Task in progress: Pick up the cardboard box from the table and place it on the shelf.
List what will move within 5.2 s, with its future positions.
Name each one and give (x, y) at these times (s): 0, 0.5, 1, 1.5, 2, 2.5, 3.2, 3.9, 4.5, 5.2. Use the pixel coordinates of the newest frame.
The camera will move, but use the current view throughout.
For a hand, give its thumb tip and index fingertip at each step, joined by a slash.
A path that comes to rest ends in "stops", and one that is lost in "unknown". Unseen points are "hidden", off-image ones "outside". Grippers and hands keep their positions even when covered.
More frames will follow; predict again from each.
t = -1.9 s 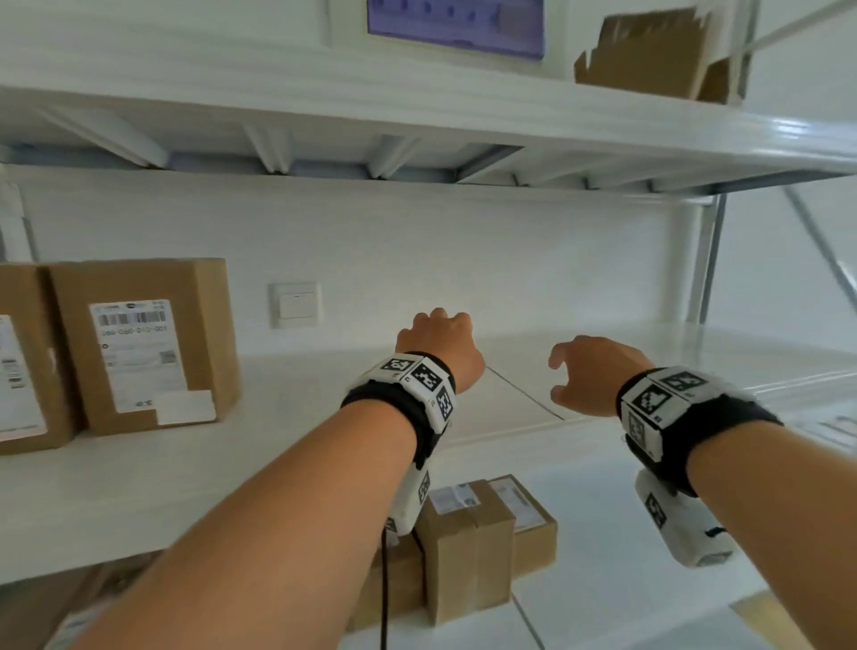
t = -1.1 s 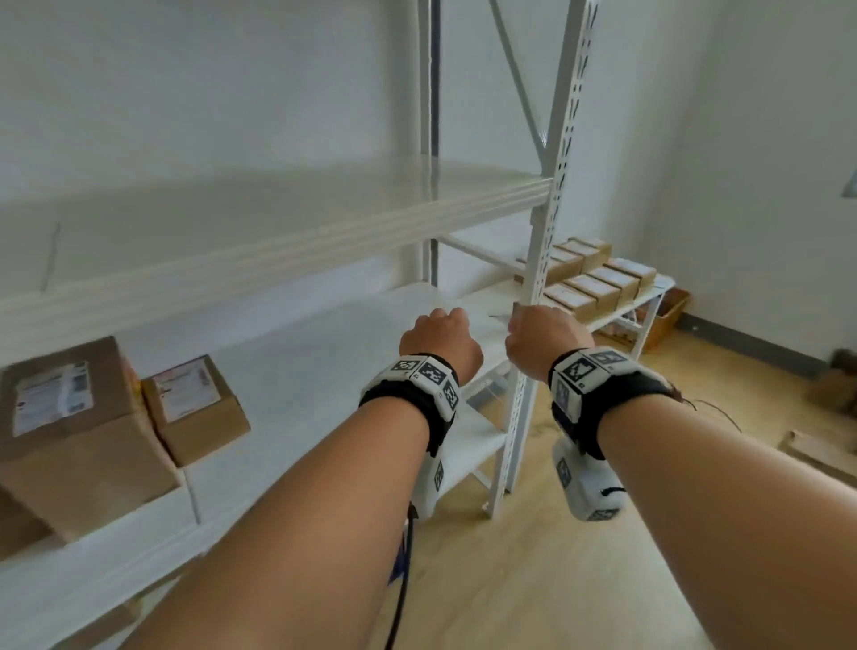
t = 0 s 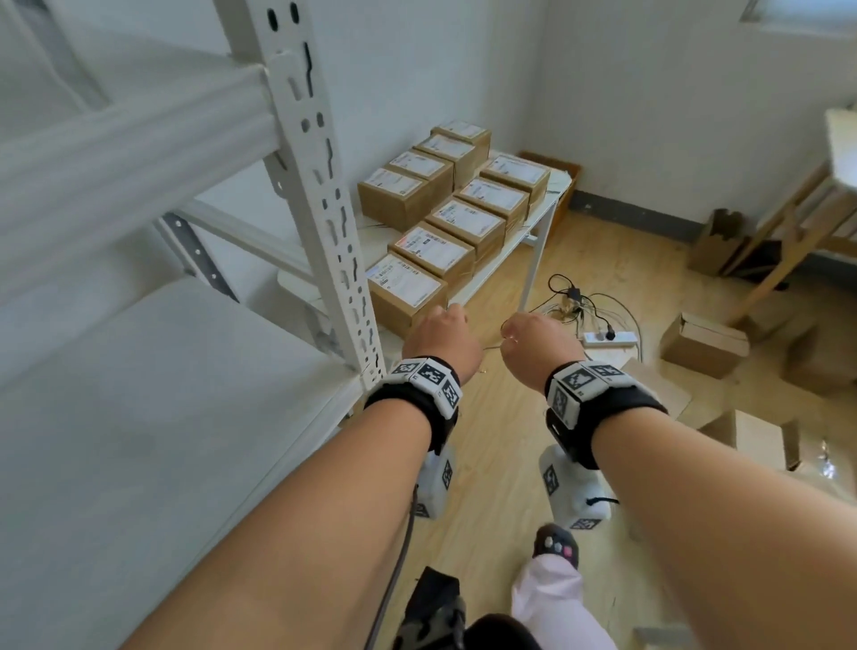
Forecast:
small cardboard box with blue-marked label: (392, 196) (392, 196) (392, 196) (392, 196) (391, 193) (386, 193) (386, 165) (458, 193) (466, 308) outside
left hand: (461, 334)/(464, 314) (487, 220)/(483, 212) (445, 192)/(434, 186) (399, 189)/(383, 189) (391, 198)/(383, 206) (372, 189)/(374, 204) (369, 148)/(363, 179) (451, 164)/(425, 209) (444, 296)/(463, 315) unknown
right hand: (510, 337)/(501, 331) (531, 215)/(521, 216) (474, 184)/(465, 183) (421, 178)/(413, 174) (409, 179)/(405, 179) (400, 178)/(398, 180) (399, 140)/(399, 153) (473, 160)/(462, 189) (467, 247)/(459, 283) outside

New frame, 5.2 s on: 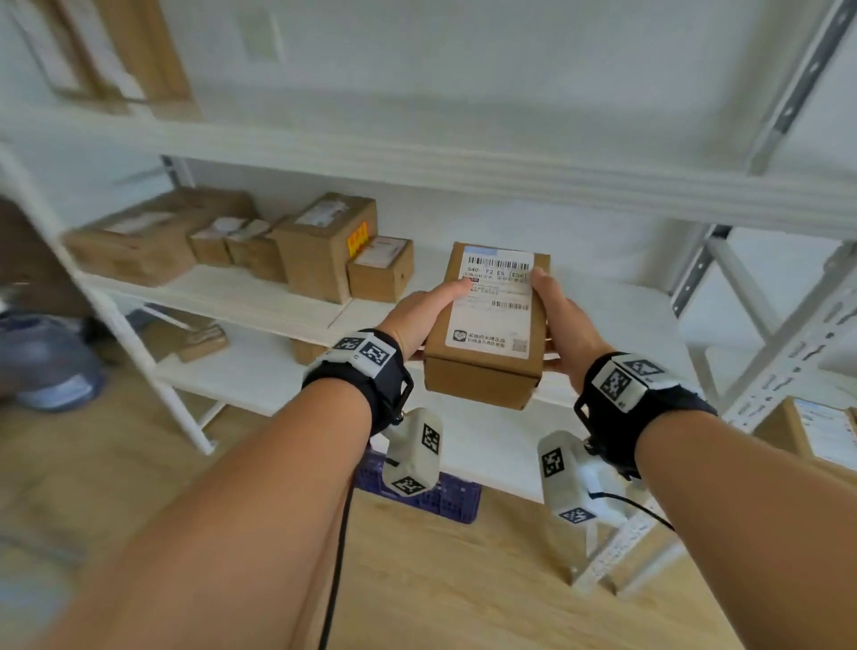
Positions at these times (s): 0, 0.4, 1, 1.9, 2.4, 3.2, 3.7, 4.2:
small cardboard box with blue-marked label: (489, 320) (348, 153) (234, 13) (183, 66) (185, 62) hidden hidden hidden
left hand: (479, 281)/(483, 314) (309, 90)/(333, 134) outside (142, 8)/outside (155, 0)/outside (458, 80)/(482, 66) (746, 205)/(774, 191) outside
right hand: (536, 271)/(511, 307) (380, 70)/(370, 135) outside (180, 44)/(217, 27) (204, 36)/(232, 22) (503, 99)/(534, 74) (815, 251)/outside outside

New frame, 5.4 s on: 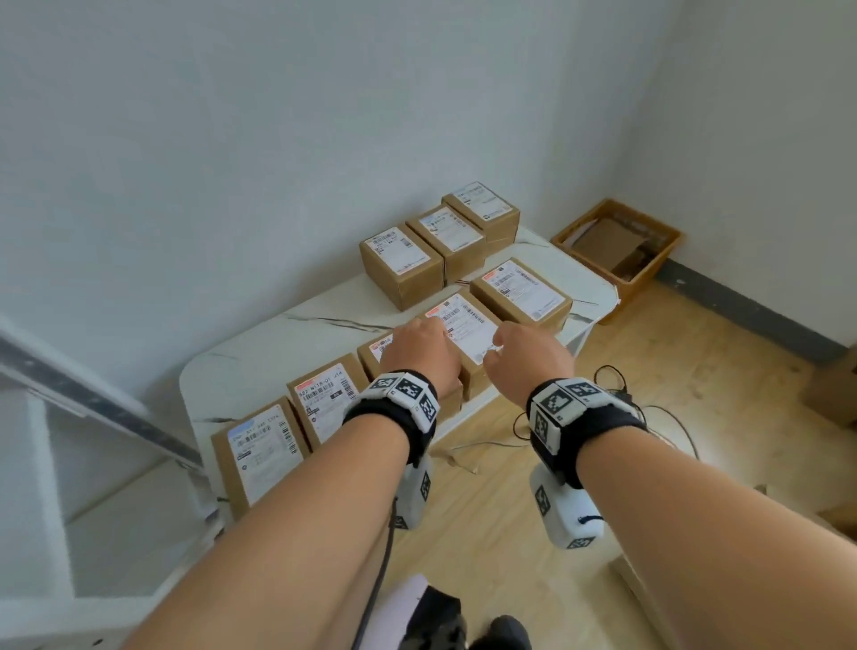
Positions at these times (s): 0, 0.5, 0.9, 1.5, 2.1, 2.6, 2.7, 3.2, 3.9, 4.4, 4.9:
small cardboard box with red-marked label: (402, 263) (402, 263) (402, 263) (390, 272) (375, 263) (376, 256) (379, 254) (399, 321) (268, 598) outside hidden
left hand: (445, 340)/(444, 336) (404, 263)/(399, 255) (394, 265)/(376, 262) (381, 274)/(380, 292) (350, 225)/(352, 270) (352, 215)/(341, 252) (354, 211)/(348, 252) (377, 288)/(370, 323) (181, 633)/(248, 609) outside unknown
right hand: (493, 346)/(497, 343) (449, 256)/(448, 254) (428, 257)/(428, 253) (411, 264)/(417, 261) (390, 238)/(402, 242) (384, 211)/(391, 233) (387, 209)/(392, 231) (414, 273)/(418, 287) (229, 595)/(272, 527) outside unknown

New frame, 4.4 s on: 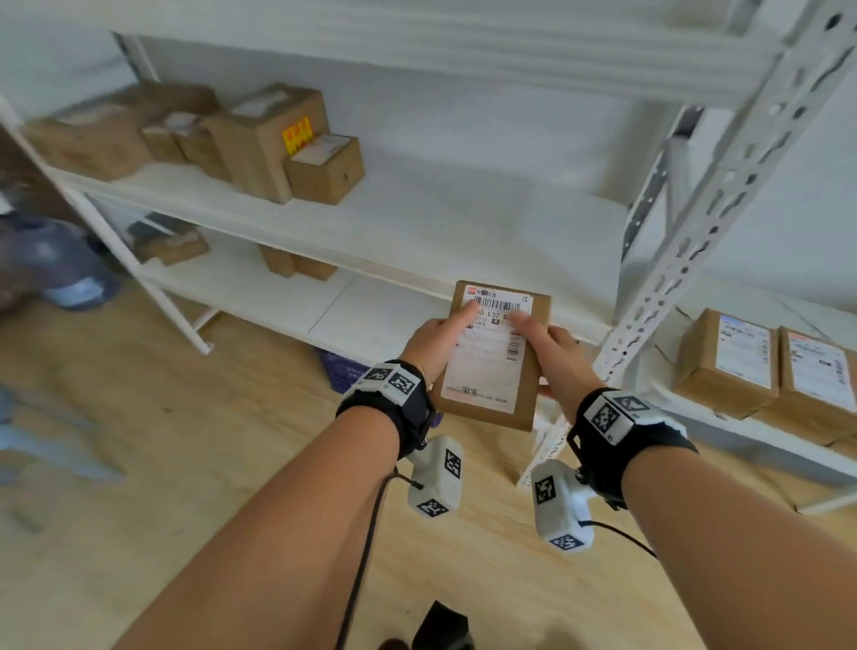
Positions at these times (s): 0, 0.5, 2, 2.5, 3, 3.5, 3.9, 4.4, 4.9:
small cardboard box with red-marked label: (490, 352) (307, 275) outside outside outside outside outside hidden hidden
left hand: (480, 299)/(488, 340) (262, 204)/(301, 245) outside outside outside outside outside (391, 183)/(425, 168) (550, 379)/(576, 369)
right hand: (514, 310)/(525, 327) (334, 210)/(335, 251) outside outside outside outside outside (416, 200)/(452, 199) (571, 419)/(600, 422)

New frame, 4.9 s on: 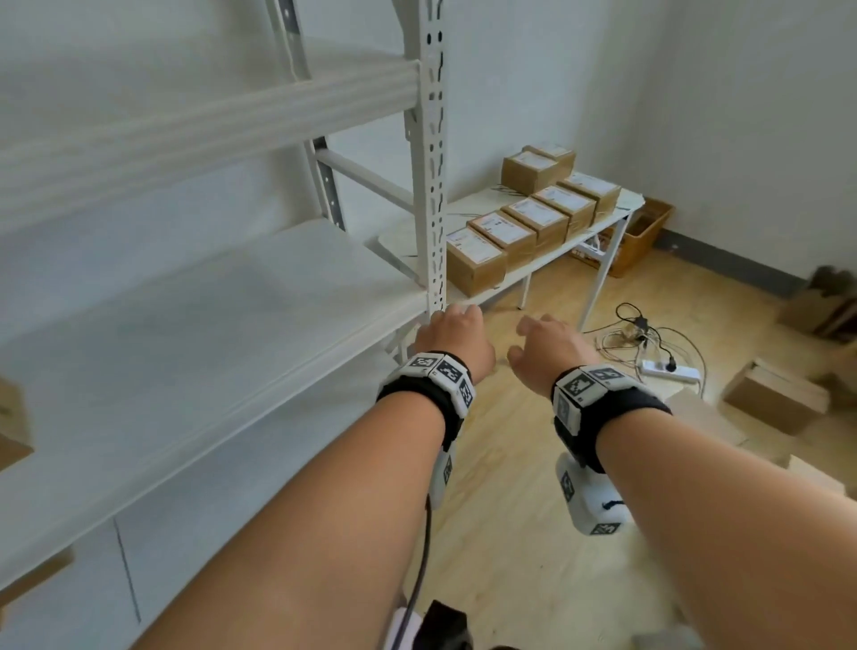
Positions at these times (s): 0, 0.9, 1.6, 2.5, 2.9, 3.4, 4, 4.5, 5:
small cardboard box with wrinkled blue-marked label: (530, 170) (530, 170) (530, 170) (530, 170) (528, 168) (529, 167) (525, 158) (528, 151) (550, 155)
left hand: (480, 337)/(476, 319) (539, 227)/(540, 223) (586, 169)/(581, 167) (532, 158)/(520, 156) (526, 169)/(512, 170) (530, 169)/(520, 176) (517, 149)/(518, 164) (530, 126)/(509, 152) (547, 136)/(538, 152)
right hand: (514, 343)/(518, 330) (564, 231)/(564, 230) (617, 168)/(610, 172) (567, 141)/(564, 145) (553, 151)/(550, 153) (552, 155)/(549, 155) (542, 150)/(546, 150) (541, 138)/(543, 146) (565, 134)/(562, 145)

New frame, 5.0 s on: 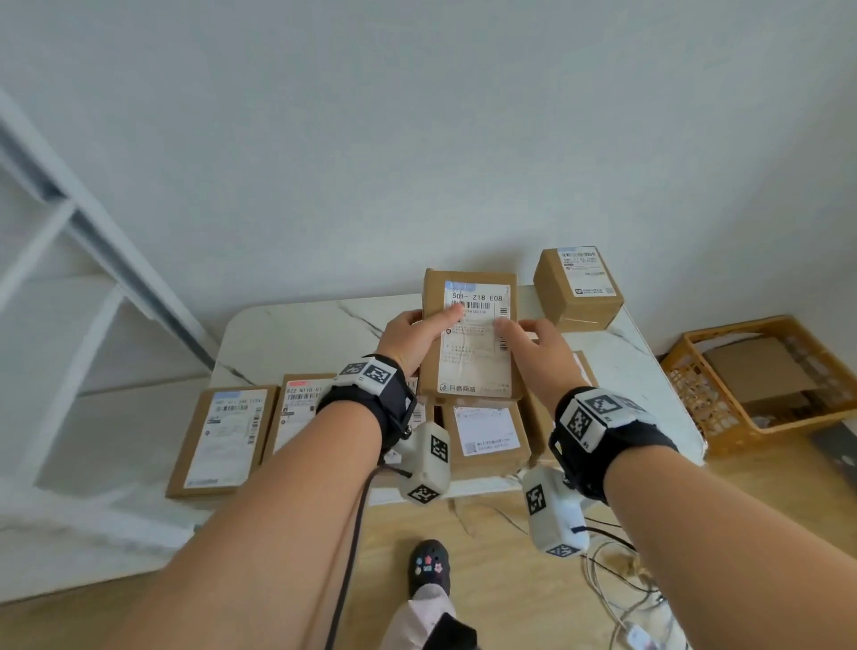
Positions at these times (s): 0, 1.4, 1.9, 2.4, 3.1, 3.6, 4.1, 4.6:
small cardboard box with wrinkled blue-marked label: (471, 335) outside hidden hidden hidden hidden hidden hidden
left hand: (462, 305)/(454, 318) outside unknown
right hand: (499, 316)/(511, 323) outside unknown

